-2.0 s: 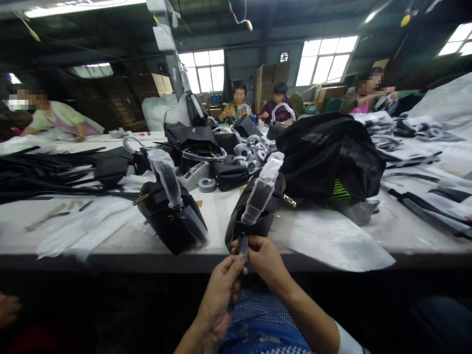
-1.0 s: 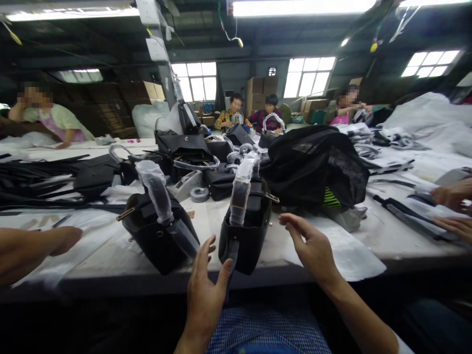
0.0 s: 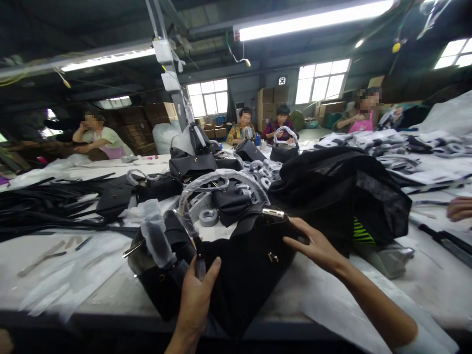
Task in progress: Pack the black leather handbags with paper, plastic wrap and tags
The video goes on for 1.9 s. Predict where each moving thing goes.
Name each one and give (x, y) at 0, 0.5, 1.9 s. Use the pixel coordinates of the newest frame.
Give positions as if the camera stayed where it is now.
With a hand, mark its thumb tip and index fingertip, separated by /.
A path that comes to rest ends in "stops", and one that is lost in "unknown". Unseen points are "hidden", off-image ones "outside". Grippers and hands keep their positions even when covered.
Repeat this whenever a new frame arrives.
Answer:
black leather handbag with gold clasp and wrapped handles: (247, 265) (263, 262) (252, 263)
left hand: (220, 256)/(214, 250) (225, 241)/(220, 231) (249, 306)/(262, 283)
right hand: (286, 238)/(279, 217) (287, 243)/(283, 232) (274, 313)/(257, 279)

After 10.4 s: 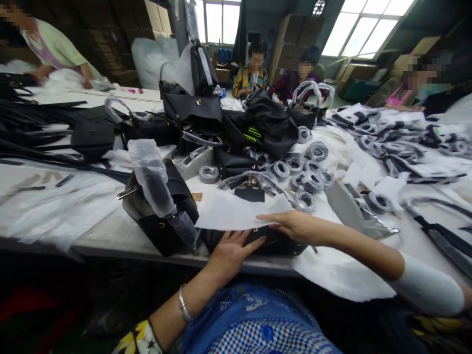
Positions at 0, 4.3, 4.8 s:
thin white wrapping sheet: (240, 210) (263, 219) (263, 219)
left hand: (246, 248)/(265, 238) (265, 241)/(261, 227) (265, 241)/(262, 228)

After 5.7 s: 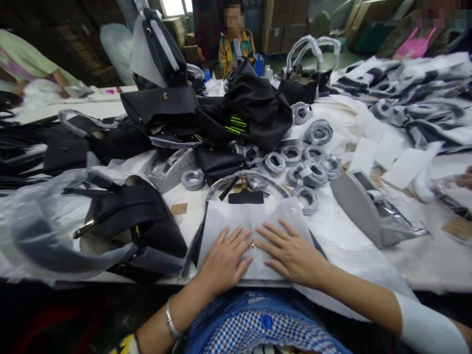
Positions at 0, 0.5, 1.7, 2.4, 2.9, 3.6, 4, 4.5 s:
thin white wrapping sheet: (253, 236) (253, 236) (249, 223) (249, 218) (250, 227) (254, 244) stops
left hand: (249, 258)/(253, 243) (243, 251)/(246, 236) (244, 221)/(235, 218) (239, 215)/(233, 211) (239, 216)/(232, 214) (251, 260)/(256, 231) (252, 259)/(256, 233) (254, 261)/(251, 235)
right hand: (267, 259)/(253, 243) (266, 256)/(253, 230) (265, 222)/(266, 219) (263, 215)/(270, 218) (260, 222)/(270, 219) (260, 219)/(269, 216) (242, 186)/(242, 184) (259, 248)/(248, 248)

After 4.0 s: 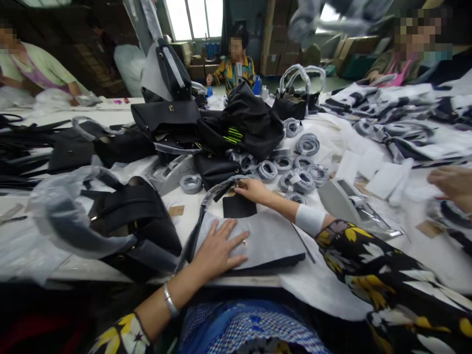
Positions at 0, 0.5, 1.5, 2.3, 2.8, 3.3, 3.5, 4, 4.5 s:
white rectangular foam pad: hidden hidden hidden hidden hidden (357, 127) (260, 208) (236, 245) (241, 244)
left hand: (244, 259)/(249, 233) (246, 260)/(244, 235) (240, 267)/(252, 260) (242, 274)/(253, 261) unknown
right hand: (237, 189)/(238, 188) (250, 246)/(240, 246) (248, 247)/(241, 247) (252, 244)/(247, 239) (350, 164)/(354, 163) (370, 138)/(366, 139) (286, 196)/(276, 184) (256, 257)/(242, 238) (252, 257)/(240, 245)

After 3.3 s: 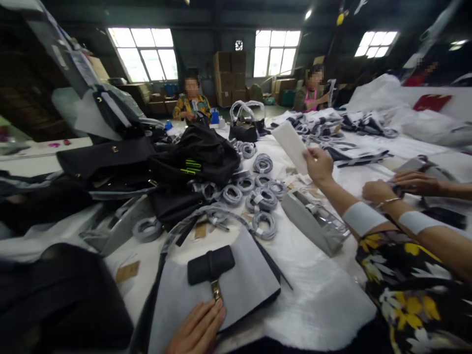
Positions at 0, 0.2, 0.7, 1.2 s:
white rectangular foam pad: (292, 146) (220, 246) (202, 301) (211, 295)
right hand: (303, 153)/(302, 154) (244, 226)/(232, 215) (227, 311)/(208, 289) (226, 310)/(210, 297)

